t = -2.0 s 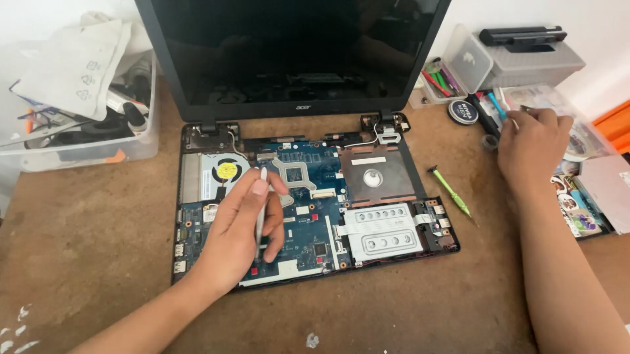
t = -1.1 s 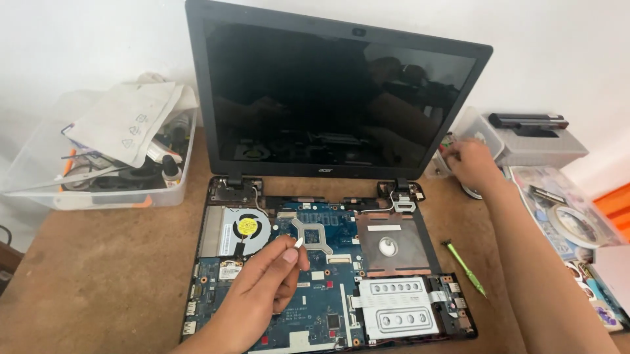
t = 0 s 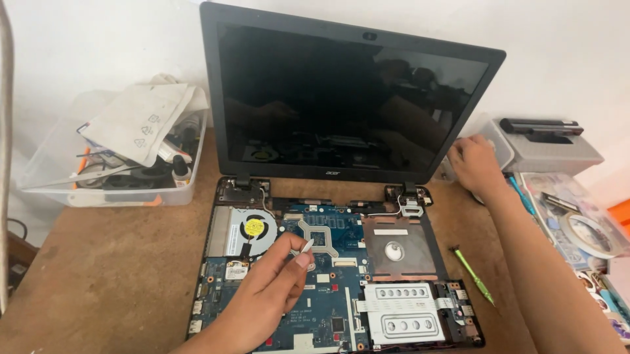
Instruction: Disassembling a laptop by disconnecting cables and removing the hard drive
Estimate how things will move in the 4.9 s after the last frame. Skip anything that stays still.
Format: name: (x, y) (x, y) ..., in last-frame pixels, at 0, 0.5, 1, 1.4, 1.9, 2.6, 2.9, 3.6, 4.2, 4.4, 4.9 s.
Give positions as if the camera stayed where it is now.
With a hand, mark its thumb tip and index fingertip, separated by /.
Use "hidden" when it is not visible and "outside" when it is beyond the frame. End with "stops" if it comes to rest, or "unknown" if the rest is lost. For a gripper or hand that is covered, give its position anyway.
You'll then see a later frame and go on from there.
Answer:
pointed double-ended metal spudger: hidden hidden hidden hidden hidden (514, 173) (533, 183) (486, 142) (508, 163) (451, 210) (392, 273)
blue plastic pry tool: (522, 195) (522, 195) (522, 195) (522, 195) (522, 195) (518, 189) (517, 187) (460, 157) stops
right hand: (452, 149)/(452, 154) (449, 152)/(446, 156) (441, 153)/(443, 156) (459, 141)/(467, 159) (455, 172)/(469, 177) (508, 187)/(517, 194) (527, 197)/(535, 205) (471, 153)/(482, 159) (505, 166)/(485, 198) (455, 215)/(457, 240) (386, 281)/(377, 283)

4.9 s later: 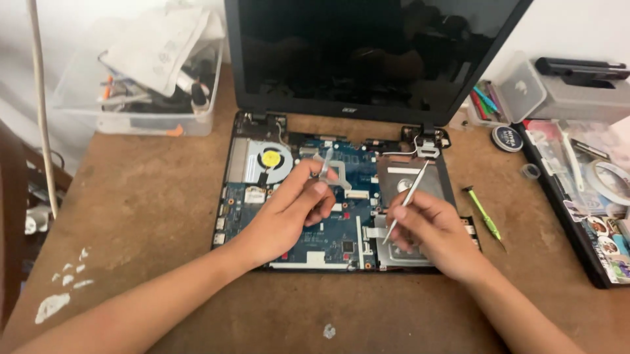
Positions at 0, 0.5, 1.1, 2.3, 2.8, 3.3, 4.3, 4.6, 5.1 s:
flat metal spudger with rounded blade: (323, 175) (338, 189) (343, 199) (344, 207) (349, 231) (347, 223) (353, 212) (347, 221) (341, 191)
pointed double-ended metal spudger: (406, 202) (396, 212) (399, 212) (402, 214) (397, 226) (394, 236) (414, 218) (411, 213) (446, 222)
left hand: (317, 184)/(333, 182) (333, 194)/(350, 191) (348, 211)/(353, 211) (347, 217)/(358, 216) (356, 244)/(360, 242) (352, 239)/(362, 235) (345, 208)/(365, 208) (338, 224)/(350, 214) (334, 195)/(339, 202)
right hand: (399, 208)/(390, 212) (385, 220)/(381, 221) (383, 228)/(382, 226) (394, 216)/(386, 230) (384, 238)/(384, 229) (377, 248)/(381, 238) (406, 205)/(393, 229) (416, 211)/(406, 199) (439, 239)/(424, 233)

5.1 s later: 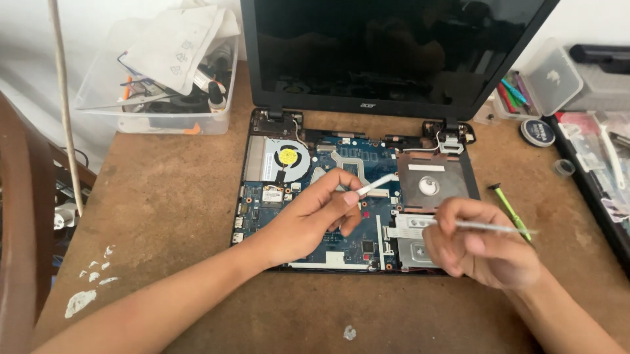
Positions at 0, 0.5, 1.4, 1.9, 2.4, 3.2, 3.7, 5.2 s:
flat metal spudger with rounded blade: (360, 193) (366, 210) (363, 229) (359, 227) stops
pointed double-ended metal spudger: (474, 226) (429, 272) (424, 287) stops
left hand: (353, 196)/(358, 203) (366, 218)/(377, 207) (370, 240)/(363, 236) (369, 239)/(357, 238) (368, 237)/(355, 236) (371, 238)/(361, 236) stops
right hand: (467, 245)/(450, 238) (406, 278)/(414, 274) (392, 279)/(411, 285) (394, 281)/(409, 282) (392, 279)/(408, 282) (395, 281)/(410, 283) (394, 279)/(411, 282) (394, 280)/(405, 284)

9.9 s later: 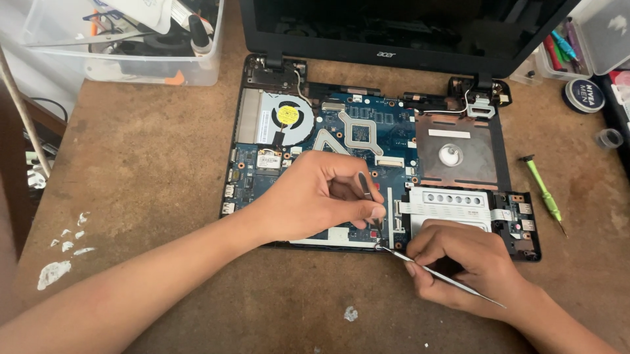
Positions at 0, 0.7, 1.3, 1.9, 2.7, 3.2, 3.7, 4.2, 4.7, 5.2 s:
pointed double-ended metal spudger: (442, 276) (444, 274) (443, 274) (443, 273) (452, 267) (447, 272) stops

